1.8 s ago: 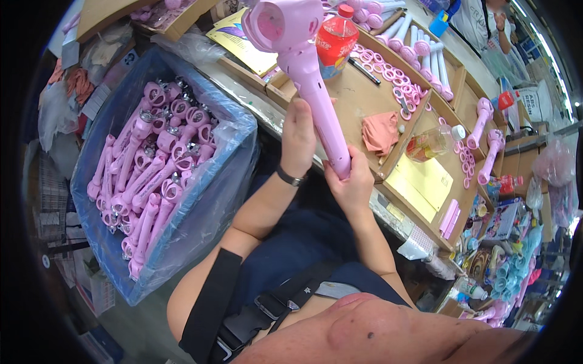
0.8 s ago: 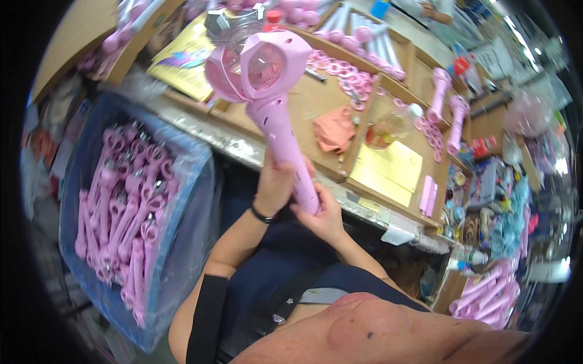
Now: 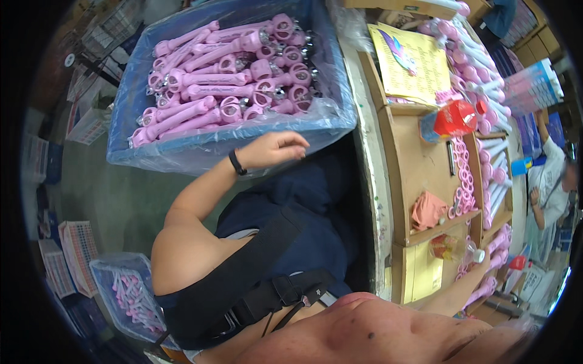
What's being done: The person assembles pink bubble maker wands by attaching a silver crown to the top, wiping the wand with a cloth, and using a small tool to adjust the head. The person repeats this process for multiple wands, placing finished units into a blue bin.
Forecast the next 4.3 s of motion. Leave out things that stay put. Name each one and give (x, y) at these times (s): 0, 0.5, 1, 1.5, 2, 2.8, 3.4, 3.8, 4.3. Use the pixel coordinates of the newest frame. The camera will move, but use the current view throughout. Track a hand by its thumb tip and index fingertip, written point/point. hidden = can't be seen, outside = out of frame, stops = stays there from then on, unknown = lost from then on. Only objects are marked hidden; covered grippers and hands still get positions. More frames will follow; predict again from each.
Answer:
pink bubble wand with silver crown: (228, 49) (228, 51) (236, 50) (278, 60) (403, 190) (415, 208) (435, 220) (446, 201) (377, 154)
salmon-orange cloth: (428, 210) (428, 210) (428, 210) (430, 208) (436, 207) (416, 196) (432, 207) (374, 201) (330, 239)
left hand: (299, 151)/(305, 147) (224, 52)/(222, 47) (217, 62)/(217, 51) (245, 91)/(249, 75) (381, 204)/(379, 200) (362, 232)/(379, 205) (365, 234)/(378, 218) (365, 184)/(376, 177) (375, 112)/(391, 125)
right hand: (495, 244)/(490, 246) (454, 311)/(454, 310) (464, 289)/(467, 284) (430, 204)/(434, 204) (453, 218)/(454, 213) (427, 194)/(431, 192) (452, 213)/(454, 198) (363, 201)/(373, 189) (326, 237)/(340, 210)

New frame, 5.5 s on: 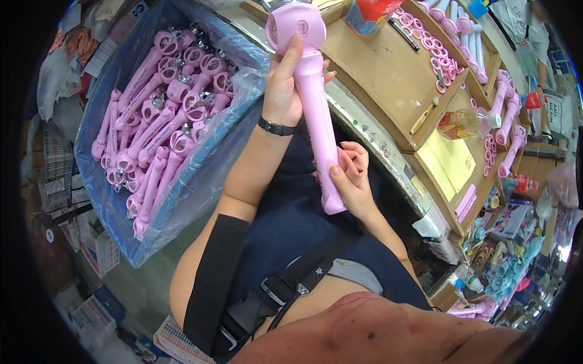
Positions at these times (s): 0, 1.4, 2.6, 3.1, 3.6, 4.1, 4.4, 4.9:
pink bubble wand with silver crown: (312, 96) (335, 136) (347, 145) (344, 146) (351, 149) (348, 132) (340, 136) (340, 135)
salmon-orange cloth: (346, 164) (378, 137) (428, 136) (419, 159) (417, 150) (390, 143) (379, 150) (402, 131)
left hand: (292, 40)/(305, 40) (354, 139)/(334, 74) (356, 163)/(354, 99) (351, 171)/(349, 109) (351, 175)/(339, 100) (359, 157)/(336, 91) (335, 130)/(360, 117) (332, 93)/(369, 113)
right hand: (333, 169)/(342, 144) (373, 116)/(374, 100) (445, 133)/(423, 108) (423, 166)/(393, 124) (433, 146)/(408, 132) (416, 108)/(397, 105) (415, 105)/(386, 110) (390, 118)/(416, 90)

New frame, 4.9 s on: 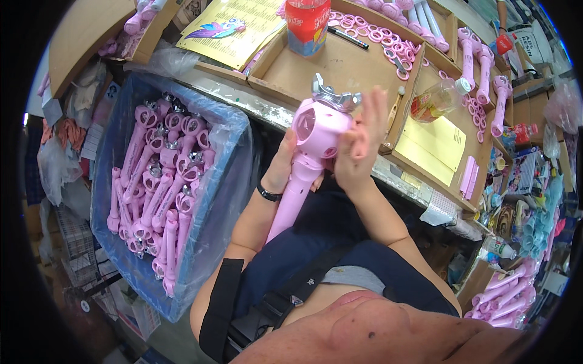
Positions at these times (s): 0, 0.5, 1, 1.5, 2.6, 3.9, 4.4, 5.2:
pink bubble wand with silver crown: (306, 164) (302, 171) (299, 175) (303, 174) (279, 162) (241, 161) (253, 171) (264, 164)
salmon-orange cloth: (357, 141) (373, 101) (386, 132) (362, 149) (349, 117) (364, 78) (377, 66) (285, 124)
plastic bottle with red and blue label: (307, 23) (307, 23) (307, 23) (307, 23) (307, 23) (362, 26) (362, 25) (309, 27)
left hand: (283, 130)/(329, 133) (272, 141)/(314, 138) (259, 139)/(314, 140) (272, 137)/(314, 135) (257, 128)/(301, 122) (217, 139)/(264, 131) (223, 140)/(269, 138) (244, 139)/(280, 135)
right hand: (341, 135)/(359, 95) (388, 92)/(383, 77) (416, 136)/(393, 121) (342, 166)/(352, 130) (371, 81)/(350, 84) (392, 41)/(383, 33) (421, 7)/outside (292, 145)/(280, 117)

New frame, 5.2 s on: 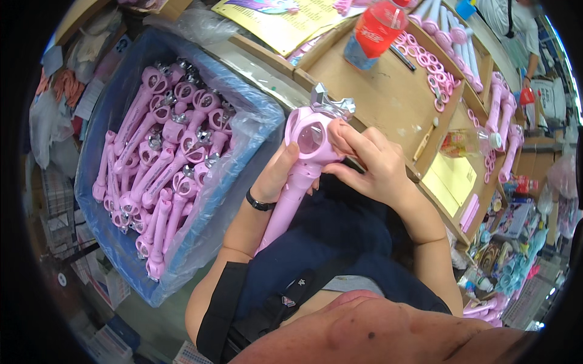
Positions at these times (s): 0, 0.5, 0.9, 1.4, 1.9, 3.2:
pink bubble wand with silver crown: (302, 173) (317, 179) (328, 189) (322, 186) (330, 179) (344, 189)
salmon-orange cloth: (340, 138) (331, 173) (355, 168) (379, 176) (395, 154) (395, 187)
left hand: (290, 144)/(321, 142) (305, 138)/(341, 146) (308, 148)/(348, 163) (302, 140)/(353, 164) (311, 145)/(322, 119) (356, 209)/(335, 138)
right hand: (339, 161)/(340, 130) (342, 182)/(334, 174) (365, 186)/(364, 167) (384, 186)/(377, 165) (396, 160)/(395, 139) (368, 205)/(389, 170)

